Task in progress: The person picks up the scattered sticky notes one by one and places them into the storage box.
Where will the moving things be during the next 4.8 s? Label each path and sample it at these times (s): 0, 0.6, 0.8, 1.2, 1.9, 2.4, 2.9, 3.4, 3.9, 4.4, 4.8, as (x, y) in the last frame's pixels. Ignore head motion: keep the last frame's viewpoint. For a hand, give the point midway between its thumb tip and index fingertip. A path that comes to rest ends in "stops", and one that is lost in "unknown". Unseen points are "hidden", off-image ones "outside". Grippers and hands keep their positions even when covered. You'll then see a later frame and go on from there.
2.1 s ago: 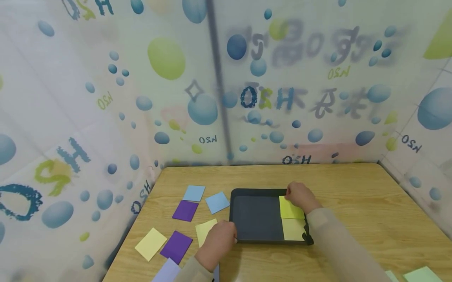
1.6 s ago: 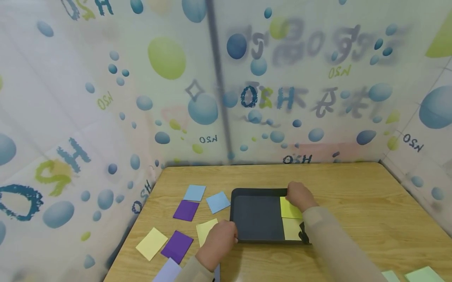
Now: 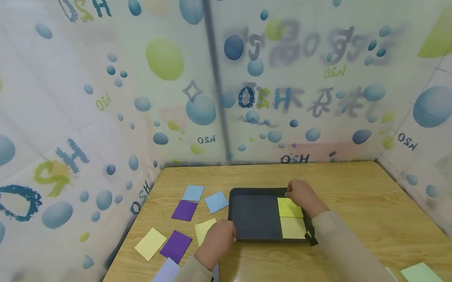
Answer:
right hand: (284, 195) (288, 199) (292, 202) (298, 215) (312, 244) (323, 265) (324, 275) (330, 279) (331, 281) stops

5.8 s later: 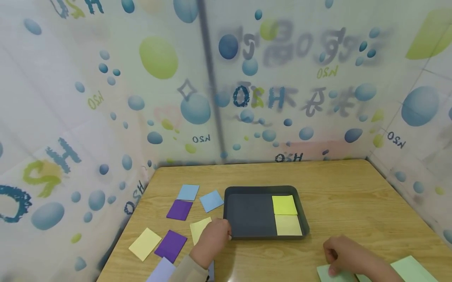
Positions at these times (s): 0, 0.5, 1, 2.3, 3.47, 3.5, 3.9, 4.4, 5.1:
pale green sticky note: (334, 275) (334, 266) (327, 252) (293, 217) (267, 220) (267, 221) (265, 223) stops
right hand: (327, 268) (326, 252) (319, 242) (287, 211) (262, 211) (261, 211) (259, 215) stops

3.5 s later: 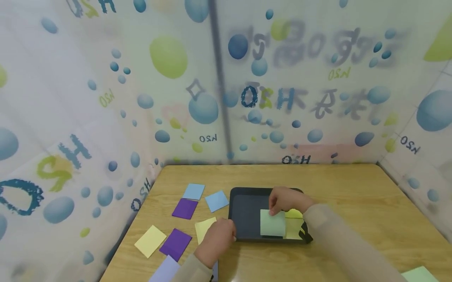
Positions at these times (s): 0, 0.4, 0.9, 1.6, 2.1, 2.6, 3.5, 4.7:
right hand: (267, 214) (265, 217) (264, 219) (262, 218) (262, 218) (266, 217) (276, 222) (310, 241)

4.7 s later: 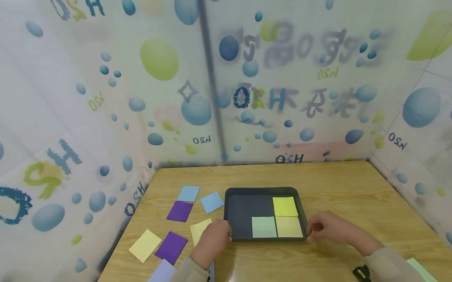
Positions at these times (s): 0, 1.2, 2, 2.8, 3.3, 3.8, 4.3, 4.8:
pale green sticky note: (377, 272) (377, 272) (377, 272) (375, 281) (376, 279) (362, 264) (342, 243) (325, 233)
right hand: (304, 239) (344, 263) (355, 273) (355, 270) (352, 261) (344, 247) (327, 227) (310, 218)

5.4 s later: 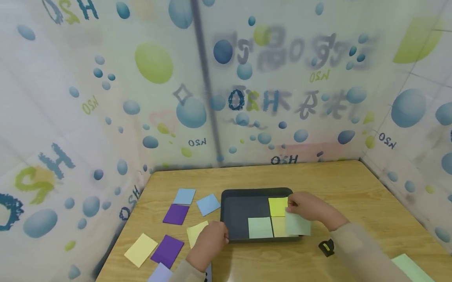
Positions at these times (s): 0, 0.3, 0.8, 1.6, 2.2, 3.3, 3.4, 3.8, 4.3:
pale green sticky note: (298, 222) (291, 221) (277, 220) (266, 221) (262, 222) (261, 227) stops
right hand: (286, 211) (278, 211) (266, 210) (255, 211) (252, 212) (251, 219) (252, 219) (251, 219) (251, 215)

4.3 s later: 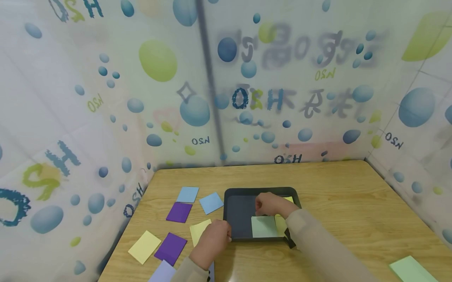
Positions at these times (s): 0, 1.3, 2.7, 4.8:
right hand: (254, 214) (279, 216) (333, 238) unknown

